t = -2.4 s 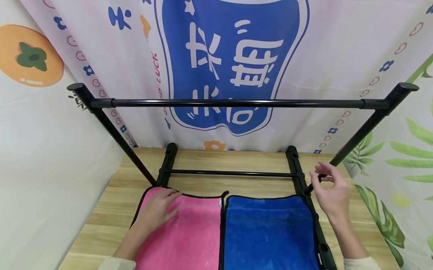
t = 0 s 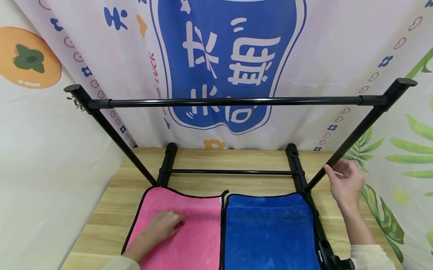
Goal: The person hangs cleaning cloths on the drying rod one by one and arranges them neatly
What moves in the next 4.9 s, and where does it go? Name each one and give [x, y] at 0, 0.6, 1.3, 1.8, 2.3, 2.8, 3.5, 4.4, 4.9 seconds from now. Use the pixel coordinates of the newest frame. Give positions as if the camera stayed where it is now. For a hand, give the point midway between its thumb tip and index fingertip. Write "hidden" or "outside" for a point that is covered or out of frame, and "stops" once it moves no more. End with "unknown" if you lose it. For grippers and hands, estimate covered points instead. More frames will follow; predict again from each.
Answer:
pink cleaning cloth with black trim: [181, 232] [181, 232] [181, 232] [181, 232] [182, 232] [183, 230] [184, 225] [183, 216] [181, 211]
left hand: [177, 224] [178, 222] [180, 221] [181, 220] [181, 221] [177, 219] [175, 212] [170, 197] [169, 192]

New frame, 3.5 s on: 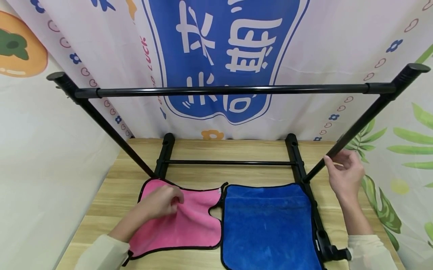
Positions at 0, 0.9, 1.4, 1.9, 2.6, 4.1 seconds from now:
pink cleaning cloth with black trim: [180, 219] [178, 210] [176, 205] [175, 193] [171, 182] [162, 156]
left hand: [172, 204] [166, 191] [165, 185] [162, 174] [155, 159] [140, 123]

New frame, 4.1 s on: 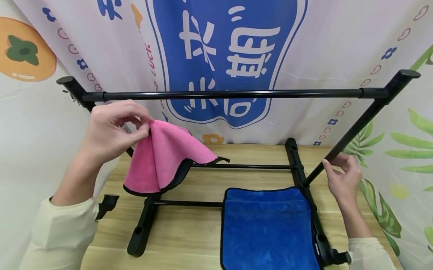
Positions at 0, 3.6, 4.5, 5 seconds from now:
pink cleaning cloth with black trim: [164, 156] [141, 89] [149, 98] [148, 98]
left hand: [144, 125] [106, 39] [129, 83] [128, 86]
right hand: [322, 158] [307, 155] [249, 120] [221, 96]

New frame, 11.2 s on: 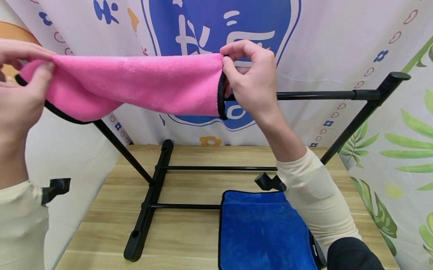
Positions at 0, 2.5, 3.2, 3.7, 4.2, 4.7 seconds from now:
pink cleaning cloth with black trim: [129, 84] [144, 105] [145, 100] [141, 97] [144, 115] [150, 116]
left hand: [48, 55] [49, 70] [54, 66] [51, 63] [58, 83] [61, 91]
right hand: [215, 57] [215, 59] [216, 56] [215, 61] [209, 74] [211, 82]

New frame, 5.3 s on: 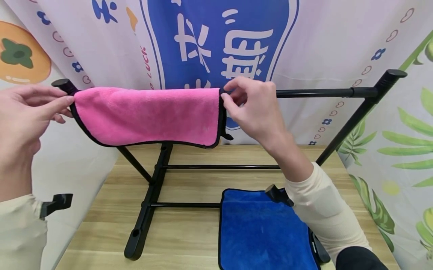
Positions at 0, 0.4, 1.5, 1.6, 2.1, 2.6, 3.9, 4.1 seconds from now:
left hand: [66, 96] [68, 96] [64, 91] [66, 92] [63, 93] [67, 110] [110, 146] [112, 146]
right hand: [217, 94] [212, 96] [210, 91] [210, 93] [213, 95] [236, 105] [259, 182] [260, 197]

